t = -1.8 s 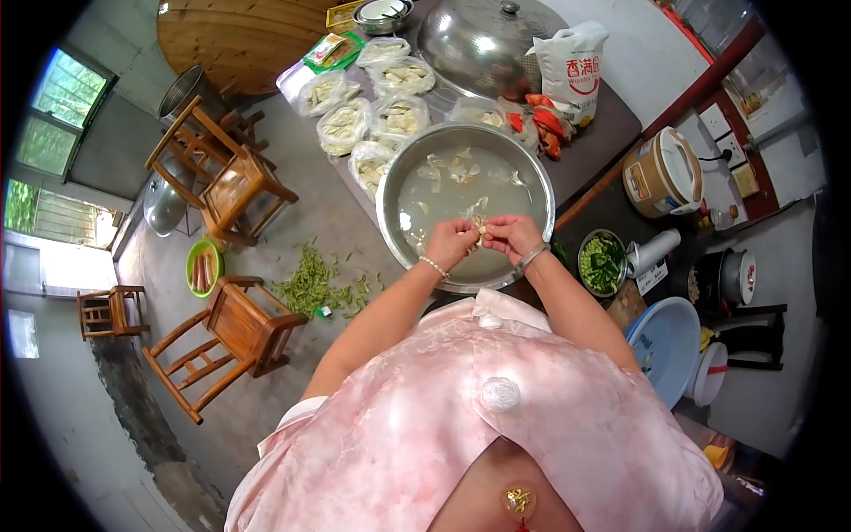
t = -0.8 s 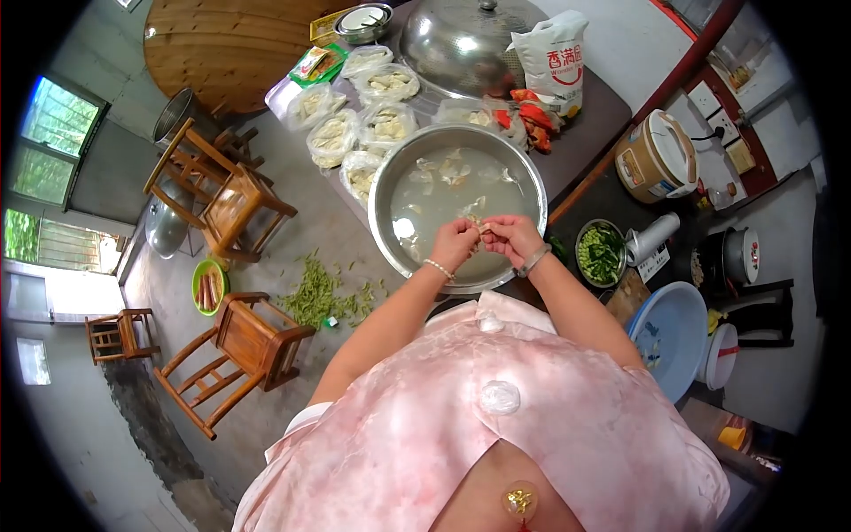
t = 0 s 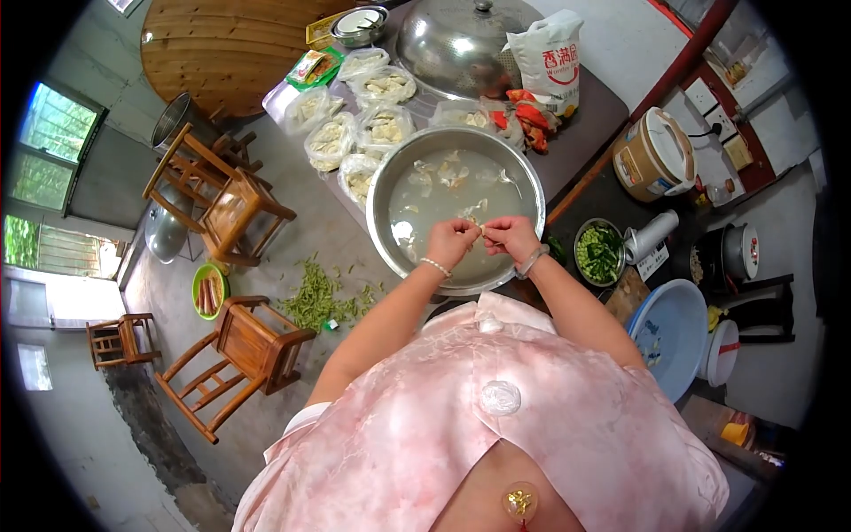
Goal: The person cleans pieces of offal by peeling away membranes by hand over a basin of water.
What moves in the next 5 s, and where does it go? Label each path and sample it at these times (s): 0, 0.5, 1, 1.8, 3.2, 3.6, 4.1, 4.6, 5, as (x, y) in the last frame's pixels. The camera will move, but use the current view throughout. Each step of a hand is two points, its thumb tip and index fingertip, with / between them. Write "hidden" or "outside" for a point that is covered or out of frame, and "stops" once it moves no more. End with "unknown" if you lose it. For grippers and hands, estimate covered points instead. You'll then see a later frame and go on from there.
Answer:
small pale garlic clove: (480, 229) (485, 234) (500, 236) hidden hidden hidden hidden hidden hidden
partial garlic bulb with papery skin: hidden hidden hidden (474, 247) (461, 228) (471, 234) (467, 243) (458, 249) hidden
left hand: (478, 230)/(476, 232) (478, 232)/(478, 238) (484, 237)/(486, 242) (477, 237)/(477, 238) (461, 230)/(466, 227) (468, 230)/(474, 229) (465, 228)/(468, 231) (460, 227)/(463, 235) (474, 233)/(475, 235)
right hand: (486, 229)/(483, 228) (487, 235)/(482, 227) (507, 237)/(507, 233) (673, 336)/(673, 333) (469, 234)/(468, 224) (479, 222)/(476, 217) (478, 232)/(469, 229) (492, 219)/(487, 217) (487, 225)/(483, 220)

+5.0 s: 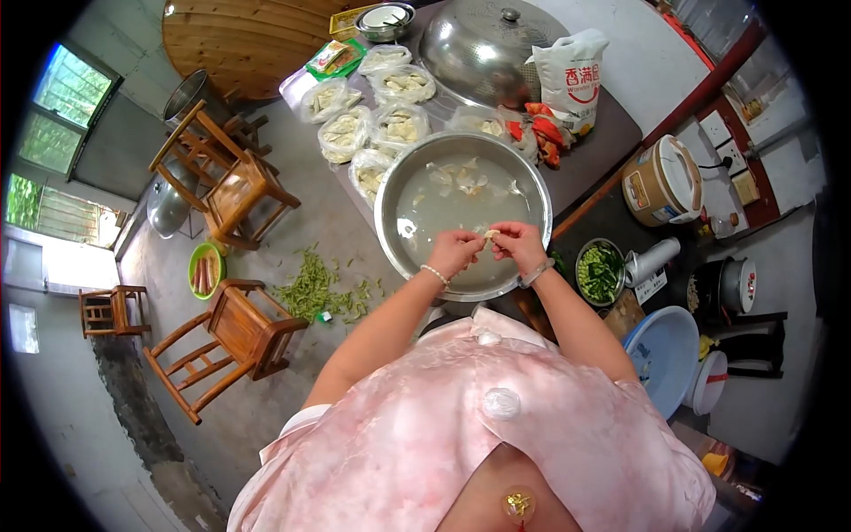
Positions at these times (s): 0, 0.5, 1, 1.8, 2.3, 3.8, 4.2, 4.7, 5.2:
left hand: (481, 241)/(482, 243) (475, 242)/(476, 246) (483, 238)/(483, 243) (484, 235)/(483, 240) (479, 236)/(479, 238) (469, 228)/(471, 235) (482, 242)/(482, 244) stops

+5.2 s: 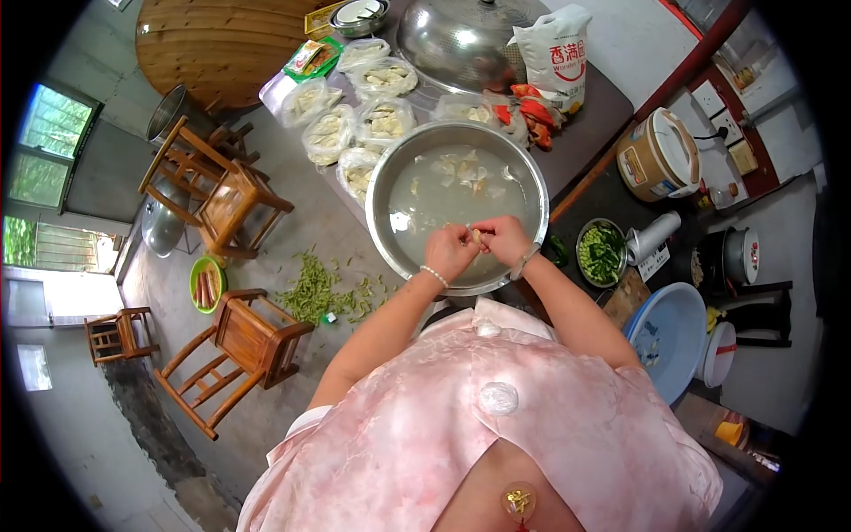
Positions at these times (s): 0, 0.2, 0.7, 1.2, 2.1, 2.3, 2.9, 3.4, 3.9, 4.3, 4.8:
partial garlic bulb with papery skin: hidden hidden hidden hidden hidden hidden hidden hidden (460, 246) (465, 236) (475, 226)
slender pale garlic clove: (476, 235) (476, 241) (484, 232) (481, 231) (482, 237) (483, 235) (493, 237) (497, 247) (661, 284) hidden hidden
left hand: (478, 242)/(469, 244) (472, 247)/(469, 243) (460, 240)/(457, 237) (473, 232)/(471, 228) (476, 236)/(474, 240) (476, 234)/(474, 237) (488, 239)/(485, 243) (486, 241)/(484, 243) (466, 230)/(469, 234) (462, 225)/(471, 227) (467, 215)/(475, 214)
right hand: (482, 236)/(473, 231) (482, 240)/(469, 234) (490, 234)/(479, 226) (482, 234)/(479, 230) (486, 227)/(486, 235) (489, 227)/(488, 236) (499, 229)/(498, 235) (500, 240)/(503, 249) (667, 283)/(664, 277) (650, 288)/(649, 281) (480, 230)/(477, 224)

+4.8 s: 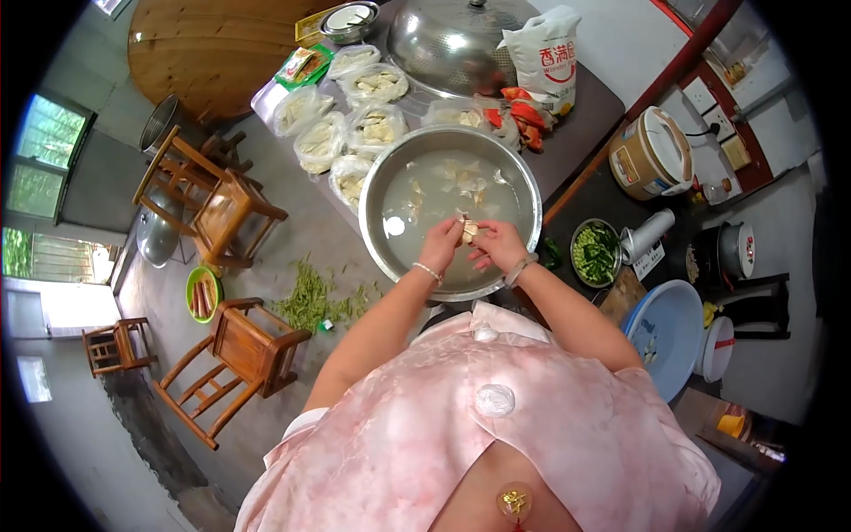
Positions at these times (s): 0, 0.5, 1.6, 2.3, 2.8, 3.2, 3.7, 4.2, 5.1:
partial garlic bulb with papery skin: (468, 231) (474, 224) (486, 222) (507, 227) (510, 228) (486, 229) (469, 227) (476, 230) hidden
left hand: (460, 220)/(468, 219) (461, 221)/(464, 247) (472, 218)/(488, 240) (459, 234)/(454, 234) (447, 236)/(447, 233) (447, 232)/(438, 225) (471, 229)/(475, 234) (482, 236)/(485, 235) (473, 233)/(474, 234)
right hand: (473, 235)/(470, 229) (470, 231)/(469, 221) (489, 202)/(484, 224) (514, 209)/(496, 223) (517, 215)/(507, 224) (484, 235)/(484, 227) (477, 236)/(473, 223) (485, 223)/(476, 223) (493, 217)/(489, 220)

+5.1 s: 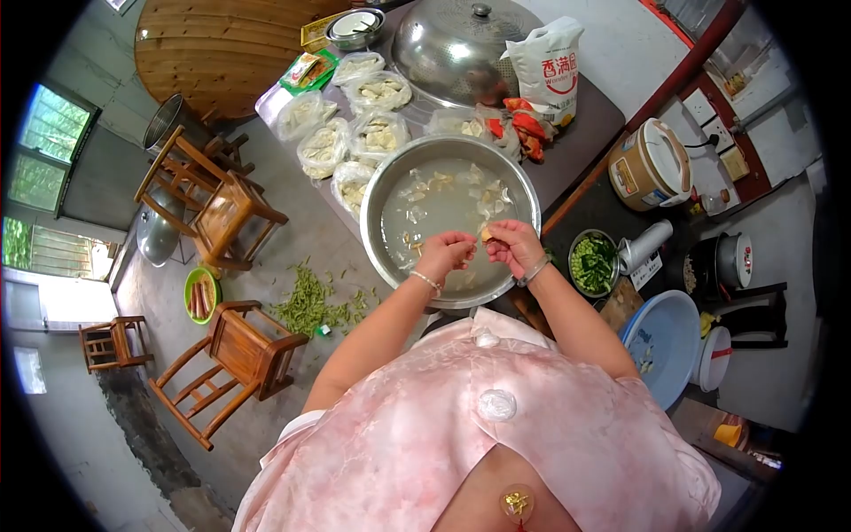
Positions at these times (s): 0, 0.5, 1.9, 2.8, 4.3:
left hand: (472, 242)/(474, 242) (472, 238)/(473, 242) (455, 237)/(459, 238) (474, 238)/(474, 242) (478, 245)/(480, 254)
right hand: (493, 226)/(489, 229) (482, 242)/(478, 234) (502, 230)/(499, 223) (488, 237)/(478, 233) (488, 235)/(482, 229)

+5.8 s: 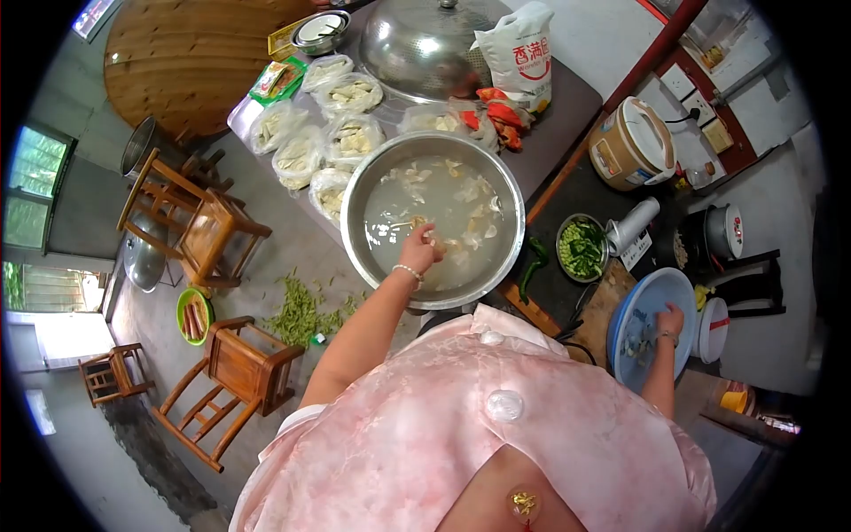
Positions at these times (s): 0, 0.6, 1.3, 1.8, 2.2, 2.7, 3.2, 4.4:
partial garlic bulb with papery skin: (437, 246) (457, 238) (460, 237) (448, 235) (438, 249) hidden hidden hidden
left hand: (440, 247)/(437, 231) (455, 243)/(458, 234) (452, 233)/(460, 238) (439, 224)/(453, 226) (435, 222)/(443, 230) (452, 235)/(456, 247) (451, 238)/(453, 247) (440, 238)/(443, 250)
right hand: (664, 311)/(667, 304) (461, 247)/(457, 232) (457, 245)/(452, 231) (457, 230)/(454, 220) (467, 223)/(461, 222) (461, 239)/(456, 230) (457, 240)/(456, 230) (482, 224)/(473, 220)

